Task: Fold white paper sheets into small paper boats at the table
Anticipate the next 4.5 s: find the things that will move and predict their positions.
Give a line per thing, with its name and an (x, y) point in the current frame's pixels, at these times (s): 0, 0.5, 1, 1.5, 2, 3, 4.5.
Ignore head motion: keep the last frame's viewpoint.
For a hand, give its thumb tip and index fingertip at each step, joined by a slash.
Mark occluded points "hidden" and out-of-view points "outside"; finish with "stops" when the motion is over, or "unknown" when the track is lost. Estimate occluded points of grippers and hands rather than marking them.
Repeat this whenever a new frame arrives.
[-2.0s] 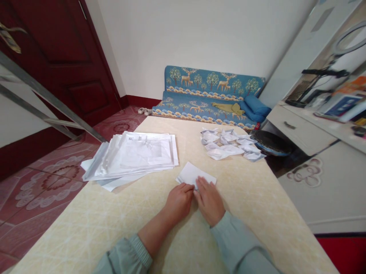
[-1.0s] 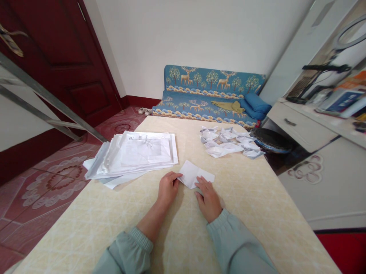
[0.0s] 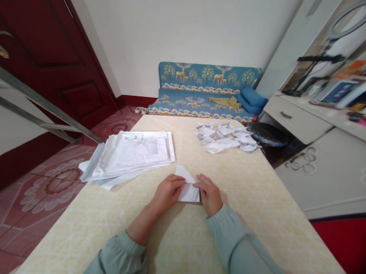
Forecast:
folded white paper sheet: (187, 186) (189, 187) (190, 191) (192, 192) (194, 193) (190, 195) (188, 194)
left hand: (182, 186)/(189, 184) (186, 183)/(193, 183) (188, 183)/(190, 175) (184, 184)/(181, 185) (187, 186)/(191, 181) stops
right hand: (201, 185)/(193, 186) (202, 185)/(193, 185) (203, 187)/(195, 182) (202, 181)/(204, 173) (200, 183)/(199, 178) (199, 189)/(192, 186) (192, 192)/(189, 196)

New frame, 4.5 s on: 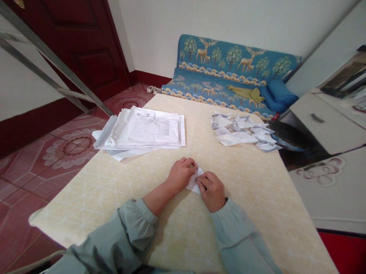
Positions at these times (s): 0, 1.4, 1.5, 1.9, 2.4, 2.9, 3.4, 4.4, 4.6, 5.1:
left hand: (194, 171)/(199, 169) (194, 173)/(198, 171) (194, 174)/(197, 174) (192, 186)/(195, 183) stops
right hand: (199, 179)/(195, 182) (200, 182)/(194, 183) (199, 182)/(194, 184) (201, 182)/(195, 183) (207, 175)/(201, 173) (203, 168)/(202, 169) (200, 165)/(201, 166) (199, 165)/(204, 167) (199, 168)/(205, 170) (205, 180)/(212, 183)

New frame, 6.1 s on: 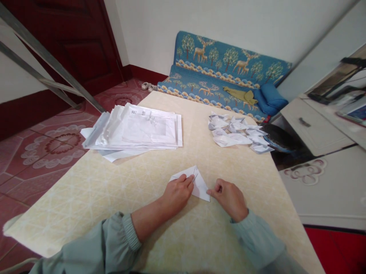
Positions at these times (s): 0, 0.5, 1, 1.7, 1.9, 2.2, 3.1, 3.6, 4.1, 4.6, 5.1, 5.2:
left hand: (188, 189)/(192, 186) (189, 188)/(189, 188) (189, 188)/(190, 188) (188, 185)/(189, 189) (186, 178)/(189, 181) (182, 179)/(193, 178) (175, 186)/(191, 178) (178, 189)/(188, 179) (189, 176)/(199, 170) (183, 195)/(191, 182) (186, 189)/(192, 187) (185, 186)/(191, 185)
right hand: (209, 190)/(217, 192) (195, 164)/(202, 167) (196, 165)/(202, 168) (193, 179)/(199, 182) (193, 181)/(197, 179) (194, 183)/(191, 183) (196, 188)/(190, 179) (195, 188)/(190, 180) (196, 188)/(190, 180) (195, 196)/(193, 182) (204, 190)/(199, 187) (205, 188)/(200, 187)

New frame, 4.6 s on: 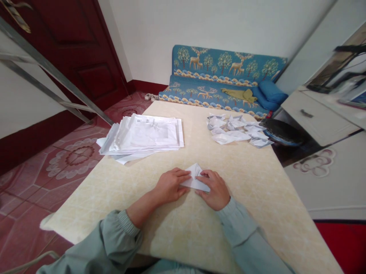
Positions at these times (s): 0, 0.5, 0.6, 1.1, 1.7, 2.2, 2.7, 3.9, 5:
left hand: (187, 189)/(193, 178) (189, 184)/(195, 182) (188, 181)/(193, 180) (185, 174)/(184, 175) (181, 172)/(187, 174) (193, 176)/(187, 174) (187, 173)/(188, 174) (187, 178)/(186, 169) (192, 169)/(194, 162)
right hand: (198, 190)/(196, 178) (206, 184)/(201, 182) (206, 182)/(202, 181) (208, 175)/(209, 178) (209, 174)/(209, 174) (210, 173)/(208, 173) (184, 193)/(191, 174) (205, 180)/(205, 173) (202, 170)/(201, 162)

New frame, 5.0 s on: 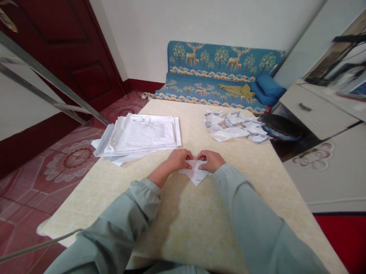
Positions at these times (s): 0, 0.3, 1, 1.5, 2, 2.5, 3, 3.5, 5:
folded white paper sheet: (196, 171) (196, 173) (196, 174) (196, 174) (196, 175) (195, 178) (202, 171) (199, 181) (199, 176)
left hand: (190, 168)/(191, 160) (190, 165)/(191, 163) (188, 170)/(190, 172) (186, 169)/(190, 172) (185, 178)/(190, 176) (186, 183)/(190, 178) (201, 194)/(201, 177) (183, 177)/(194, 177) (189, 175)/(189, 172)
right hand: (200, 168)/(199, 160) (200, 166)/(199, 164) (203, 168)/(200, 171) (203, 169)/(201, 172) (203, 173)/(202, 174) (201, 177)/(202, 173) (200, 176)/(202, 180) (208, 184)/(209, 170) (208, 184)/(214, 186)

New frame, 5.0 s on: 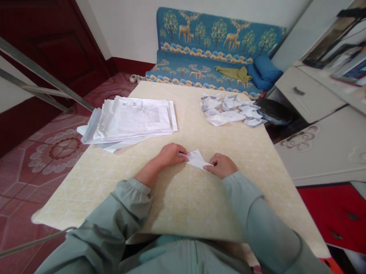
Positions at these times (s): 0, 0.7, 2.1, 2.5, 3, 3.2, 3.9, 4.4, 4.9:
left hand: (187, 159)/(186, 156) (186, 159)/(186, 156) (185, 159)/(190, 160) (194, 162)/(192, 161) (196, 165)/(193, 161) (196, 164)/(193, 161) (189, 161)/(187, 160) (175, 153)/(175, 152) (175, 151)/(176, 151)
right hand: (205, 166)/(210, 168) (206, 170)/(213, 169) (206, 170)/(211, 166) (207, 170)/(212, 167) (219, 167)/(222, 168) (205, 162)/(209, 154) (185, 181)/(201, 157) (203, 173)/(204, 165) unknown

